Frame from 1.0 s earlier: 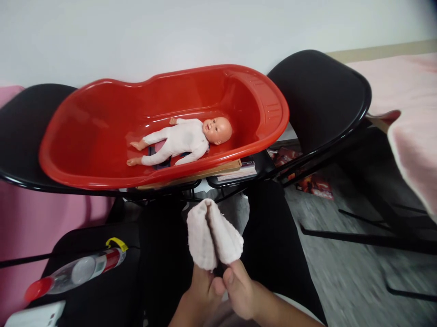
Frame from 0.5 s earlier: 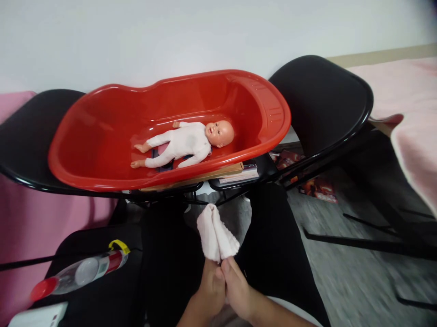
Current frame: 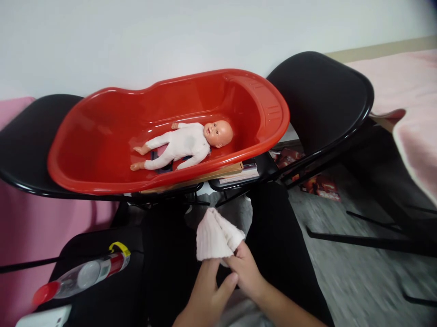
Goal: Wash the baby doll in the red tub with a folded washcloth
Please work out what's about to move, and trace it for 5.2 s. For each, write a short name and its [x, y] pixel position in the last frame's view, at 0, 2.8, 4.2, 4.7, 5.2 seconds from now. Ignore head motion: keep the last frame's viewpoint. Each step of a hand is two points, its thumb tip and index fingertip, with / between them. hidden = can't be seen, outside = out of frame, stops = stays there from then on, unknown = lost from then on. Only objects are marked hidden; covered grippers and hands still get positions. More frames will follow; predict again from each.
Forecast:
white patterned washcloth: [217, 234] [213, 265] [172, 287] [177, 284] [173, 287]
left hand: [234, 273]/[230, 247] [187, 259]/[176, 272] unknown
right hand: [215, 246]/[215, 225] [237, 244]/[242, 246] [197, 259]/[201, 262] [197, 243]/[200, 245] [181, 276]/[170, 262]

